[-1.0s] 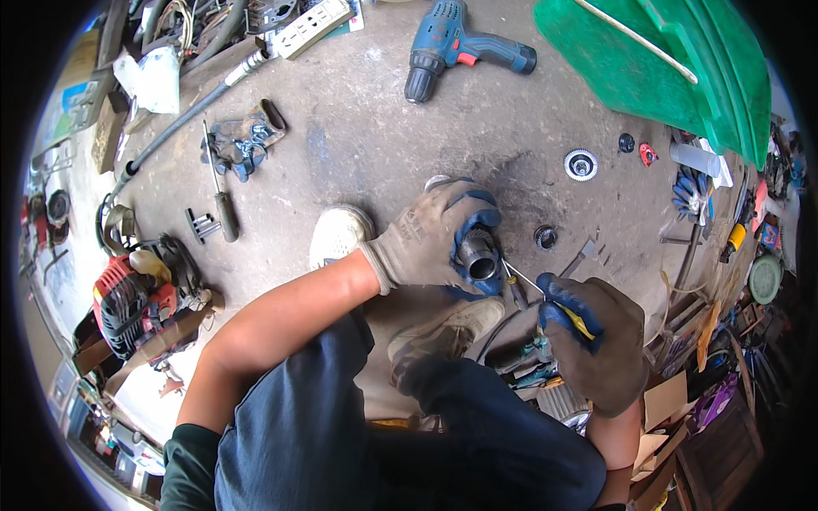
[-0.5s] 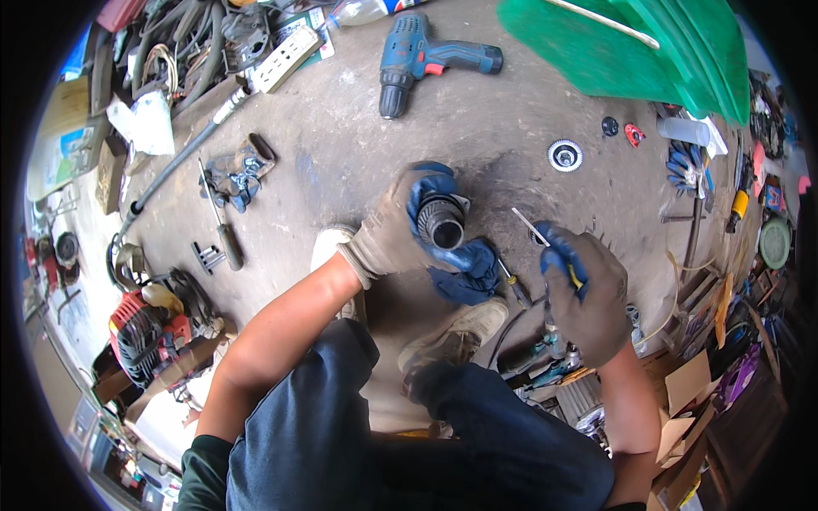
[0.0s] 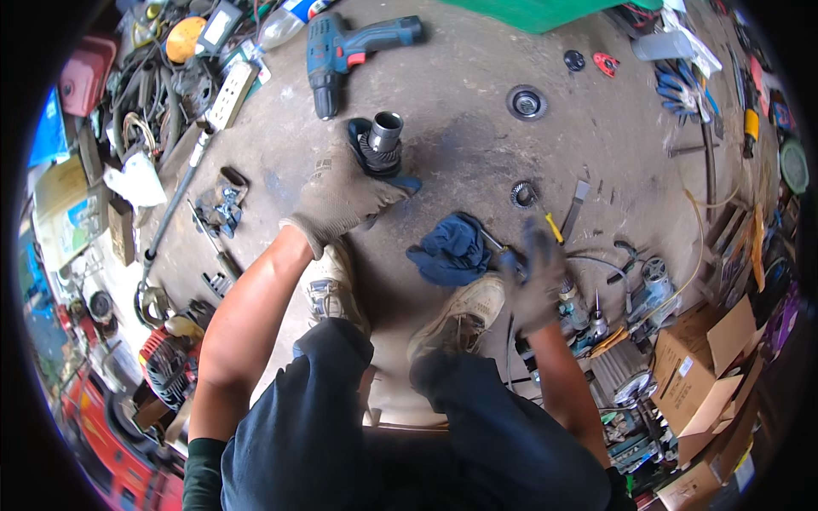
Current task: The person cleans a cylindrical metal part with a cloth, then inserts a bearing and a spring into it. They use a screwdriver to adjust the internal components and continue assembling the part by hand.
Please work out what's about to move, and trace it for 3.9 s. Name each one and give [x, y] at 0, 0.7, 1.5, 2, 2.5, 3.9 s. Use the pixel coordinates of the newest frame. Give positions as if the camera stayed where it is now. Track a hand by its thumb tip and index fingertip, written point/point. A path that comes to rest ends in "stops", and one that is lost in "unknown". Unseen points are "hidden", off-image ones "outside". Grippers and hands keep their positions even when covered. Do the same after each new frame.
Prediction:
cylindrical metal part: [380, 146] [390, 183] stops
blue cloth: [451, 250] [449, 264] [430, 289] [422, 278] [539, 291] [533, 355]
left hand: [413, 193]/[380, 143] [439, 278]/[439, 230] [429, 309]/[451, 292] [397, 288]/[398, 280] [521, 389]/[522, 366] outside
right hand: [502, 262]/[524, 229] [462, 300]/[474, 250] [444, 297]/[461, 242] [444, 264]/[451, 258] [541, 354]/[539, 317] [375, 489]/[316, 466]

